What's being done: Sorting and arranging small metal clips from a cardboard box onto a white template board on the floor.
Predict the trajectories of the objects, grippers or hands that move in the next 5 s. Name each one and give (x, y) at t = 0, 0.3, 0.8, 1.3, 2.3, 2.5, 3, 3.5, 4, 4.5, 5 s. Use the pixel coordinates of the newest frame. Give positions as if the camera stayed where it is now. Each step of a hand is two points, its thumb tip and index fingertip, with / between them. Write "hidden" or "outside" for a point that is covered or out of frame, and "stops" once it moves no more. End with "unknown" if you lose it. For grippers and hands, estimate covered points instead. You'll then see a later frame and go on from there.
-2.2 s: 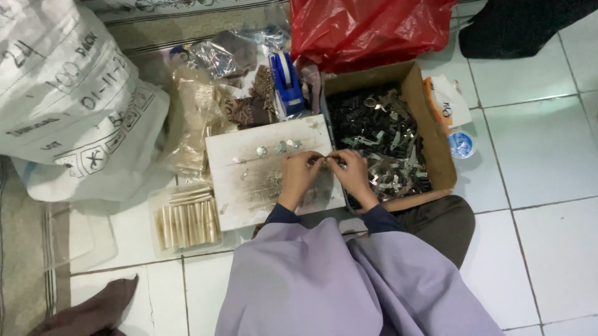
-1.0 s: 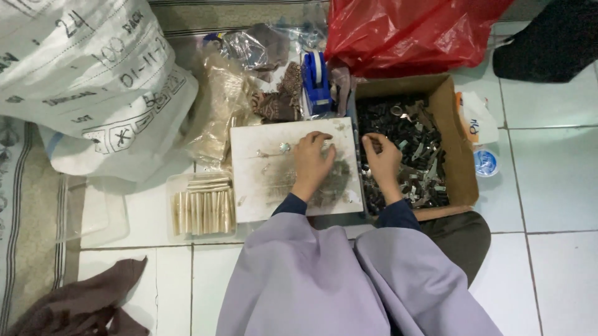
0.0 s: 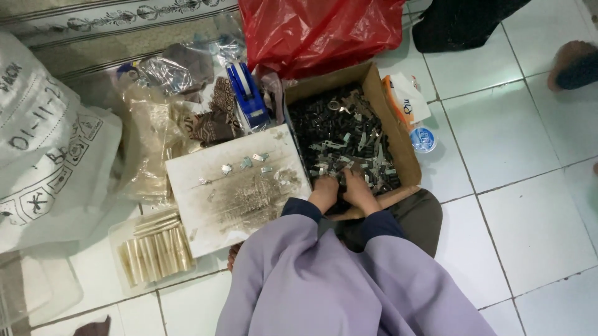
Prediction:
left hand: (330, 189)/(329, 186) (333, 192)/(332, 194) (339, 168)/(336, 164) (338, 161)/(337, 157) (343, 163)/(342, 157) (346, 165)/(342, 150) (335, 158)/(335, 150) (336, 164)/(338, 155) (330, 165)/(331, 150) (337, 160)/(337, 149) (342, 160)/(339, 149)
right hand: (346, 193)/(344, 171) (347, 190)/(344, 180) (349, 188)/(344, 174) (351, 164)/(352, 158) (343, 167)/(347, 157) (343, 172)/(346, 158) (339, 185)/(337, 170) (342, 182)/(339, 177) (335, 176)/(339, 169) (352, 162)/(353, 160) (350, 162)/(353, 157)

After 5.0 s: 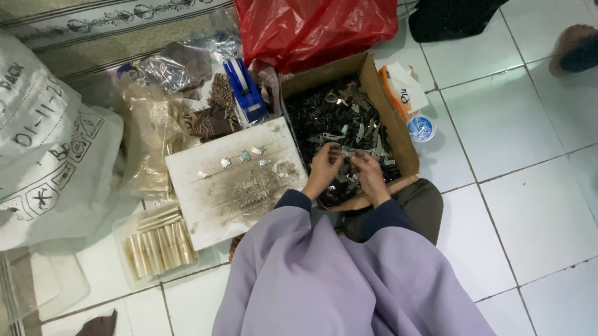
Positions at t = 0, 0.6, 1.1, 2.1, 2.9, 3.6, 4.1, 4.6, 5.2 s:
small silver metal clip: (345, 152) (342, 159) (276, 171) (244, 174) (248, 171) stops
left hand: (342, 154)/(339, 144) (346, 163)/(343, 151) (279, 179)/(277, 173) (242, 180)/(237, 176) (335, 172)/(337, 164) (323, 177)/(325, 182) (325, 173)/(326, 177) (330, 162)/(331, 154) (329, 158)/(330, 148)
right hand: (351, 157)/(353, 152) (347, 163)/(349, 158) (276, 175)/(280, 170) (245, 174)/(252, 170) (335, 178)/(339, 164) (341, 187)/(334, 177) (335, 174)/(335, 168) (347, 158)/(350, 155) (348, 158)/(349, 153)

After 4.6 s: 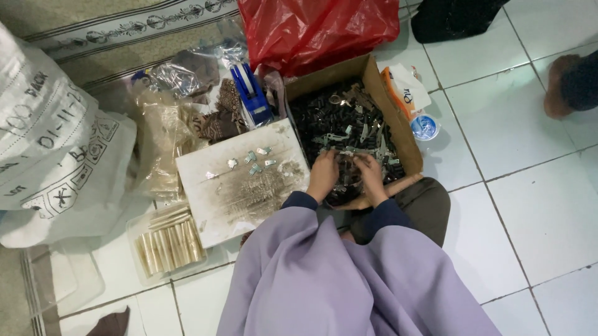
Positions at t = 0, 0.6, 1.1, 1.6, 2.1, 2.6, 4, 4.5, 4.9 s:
small silver metal clip: (346, 153) (345, 152) (344, 151) (345, 153) (346, 157) (341, 158) (237, 173) stops
left hand: (335, 161)/(336, 152) (333, 156)/(335, 146) (336, 157)/(333, 142) (340, 164)/(338, 147) (346, 163)/(342, 161) (342, 163)/(341, 161) (234, 179)/(228, 178) (236, 181)/(229, 178) (244, 161)/(232, 151)
right hand: (352, 155)/(354, 153) (353, 156)/(354, 152) (345, 162)/(349, 151) (344, 163)/(347, 155) (349, 160)/(351, 153) (344, 162)/(345, 155) (237, 175)/(239, 171) (239, 177)/(238, 172) (264, 156)/(262, 148)

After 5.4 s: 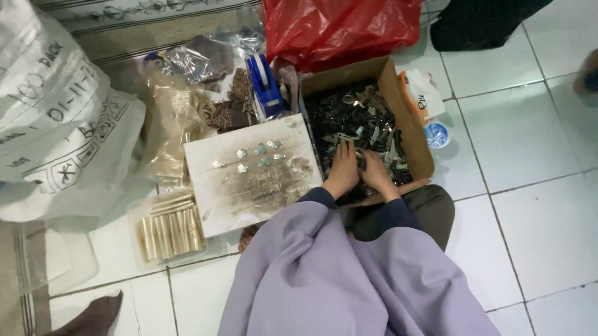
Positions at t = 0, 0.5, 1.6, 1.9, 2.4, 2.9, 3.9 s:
left hand: (354, 170)/(350, 141) (345, 186)/(346, 163) (355, 166)/(350, 158) (357, 167)/(352, 151) (363, 164)/(360, 161) stops
right hand: (358, 168)/(360, 149) (358, 184)/(355, 162) (367, 157)/(368, 156) (371, 156)/(373, 154) (364, 160)/(366, 155) (375, 156)/(380, 152) (359, 161)/(362, 156)

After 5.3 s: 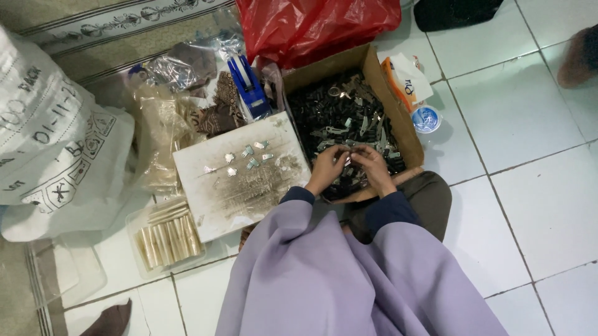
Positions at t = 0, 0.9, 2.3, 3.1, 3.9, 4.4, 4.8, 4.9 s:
small silver metal clip: (350, 150) (272, 167) stops
left hand: (348, 151)/(349, 149) (269, 171)/(267, 165) (348, 162)/(347, 144) (333, 179)/(332, 166) (333, 168)/(333, 167) (337, 148)/(335, 143) stops
right hand: (351, 154)/(354, 146) (276, 168)/(277, 169) (349, 151)/(354, 141) (343, 180)/(342, 163) (349, 163)/(350, 158) (350, 149)/(350, 141) (347, 154)/(346, 149) (351, 152)/(349, 149)

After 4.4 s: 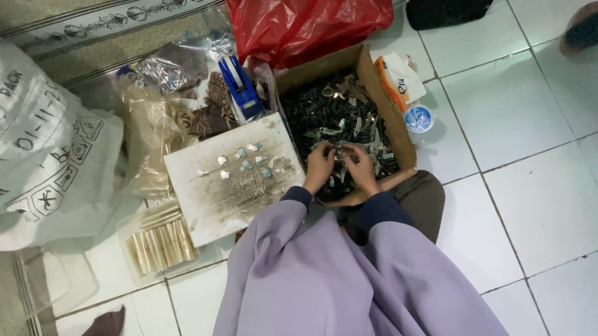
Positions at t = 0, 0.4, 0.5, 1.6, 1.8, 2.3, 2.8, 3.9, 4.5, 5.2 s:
small silver metal clip: hidden hidden hidden hidden hidden (340, 145) (339, 145) (281, 170) (244, 179) hidden
left hand: (333, 150)/(331, 144) (337, 149)/(334, 147) (334, 148)/(331, 144) (333, 161)/(324, 133) (344, 156)/(338, 149) (331, 146)/(334, 146) (331, 147)/(332, 144) (281, 169)/(281, 169) (242, 184)/(239, 181) (252, 159)/(245, 152)
right hand: (346, 151)/(345, 143) (343, 155)/(342, 150) (347, 153)/(345, 150) (357, 147)/(359, 146) (342, 154)/(344, 150) (347, 147)/(350, 139) (343, 152)/(344, 149) (282, 177)/(281, 170) (251, 178)/(253, 175) (287, 153)/(285, 148)

